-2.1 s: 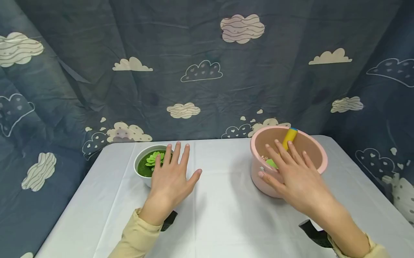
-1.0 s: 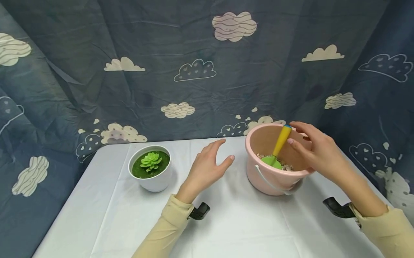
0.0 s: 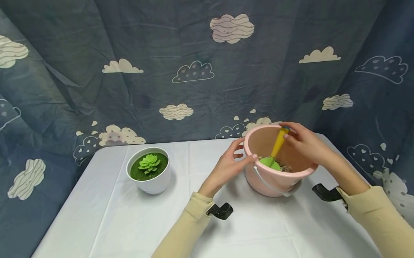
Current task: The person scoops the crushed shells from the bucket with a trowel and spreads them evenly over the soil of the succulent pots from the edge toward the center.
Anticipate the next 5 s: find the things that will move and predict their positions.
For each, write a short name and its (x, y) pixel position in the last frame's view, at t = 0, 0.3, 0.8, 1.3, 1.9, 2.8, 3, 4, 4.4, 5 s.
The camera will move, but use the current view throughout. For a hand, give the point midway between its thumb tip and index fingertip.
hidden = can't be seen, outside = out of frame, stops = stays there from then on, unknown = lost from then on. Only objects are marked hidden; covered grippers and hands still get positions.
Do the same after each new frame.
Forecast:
green trowel with yellow handle: (275, 152) (274, 152) (276, 149) (282, 136) (278, 142) (273, 143) (274, 143) (270, 149) (273, 153) (278, 151)
right hand: (286, 131) (286, 131) (289, 129) (301, 120) (294, 129) (289, 129) (290, 130) (285, 138) (286, 140) (293, 133)

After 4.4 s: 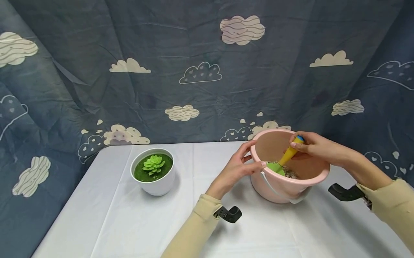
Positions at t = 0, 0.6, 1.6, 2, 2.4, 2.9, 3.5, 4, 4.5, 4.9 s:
green trowel with yellow handle: (284, 159) (290, 158) (304, 156) (309, 154) (310, 153) (309, 153) (309, 149) (300, 147) (285, 144) (269, 142)
scoop of crushed shells: hidden hidden (279, 164) (280, 159) (279, 156) (278, 154) (277, 150) (269, 148) (255, 146) (241, 146)
left hand: (267, 151) (266, 151) (266, 151) (265, 152) (265, 152) (260, 156) (250, 155) (240, 153) (229, 152) (215, 152)
right hand: (294, 145) (302, 138) (330, 139) (339, 139) (344, 140) (346, 141) (347, 138) (338, 135) (319, 131) (302, 128)

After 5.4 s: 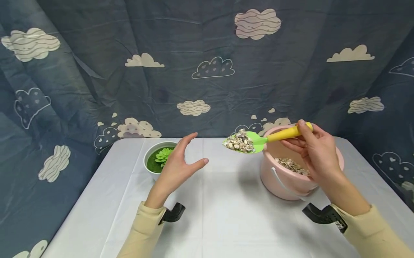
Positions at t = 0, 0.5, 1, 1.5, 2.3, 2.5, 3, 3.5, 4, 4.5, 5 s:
green trowel with yellow handle: (267, 138) (251, 137) (234, 139) (221, 144) (204, 144) (198, 144) (190, 144) (186, 144) stops
scoop of crushed shells: (239, 143) (223, 142) (208, 146) (195, 151) (179, 152) (174, 151) (167, 151) (165, 152) stops
left hand: (208, 146) (186, 147) (169, 155) (163, 158) stops
right hand: (301, 124) (283, 122) (264, 123) (248, 127) (230, 129) (225, 129) (216, 129) (211, 129) (210, 129) stops

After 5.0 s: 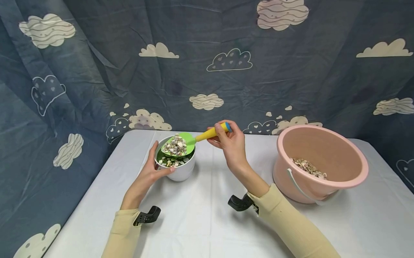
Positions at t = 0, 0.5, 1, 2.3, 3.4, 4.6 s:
green trowel with yellow handle: (196, 139) (194, 139) (193, 138) (188, 137) stops
scoop of crushed shells: (174, 146) (173, 146) (173, 146) (169, 149) (169, 152) (168, 156)
right hand: (221, 124) (219, 124) (215, 123) (210, 121) (207, 116) (206, 114)

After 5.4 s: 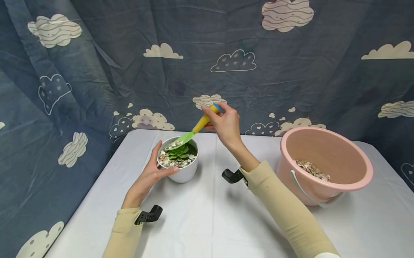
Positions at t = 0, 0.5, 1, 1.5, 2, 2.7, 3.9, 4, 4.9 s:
green trowel with yellow handle: (193, 132) (193, 131) (194, 131) (197, 131) (201, 132) (221, 130) (286, 132) (291, 132) (336, 135)
right hand: (211, 109) (211, 109) (215, 109) (222, 112) (230, 115) (254, 113) (334, 117) (340, 118) (392, 120)

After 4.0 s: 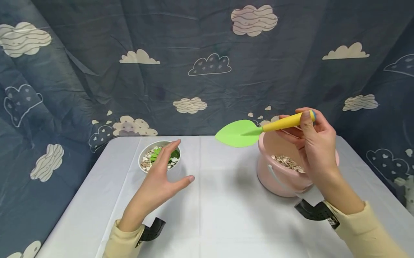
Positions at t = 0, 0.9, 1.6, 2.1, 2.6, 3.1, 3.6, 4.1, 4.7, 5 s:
green trowel with yellow handle: (263, 128) (303, 128) (317, 133) (312, 138) (303, 139) (301, 141) (303, 147) (304, 154) (306, 159) (302, 159)
left hand: (193, 159) (229, 157) (254, 153) (268, 151) (275, 149) stops
right hand: (303, 113) (346, 112) (359, 112) (342, 116) (324, 121) (315, 125) (313, 128) (312, 133) (315, 135) (310, 135)

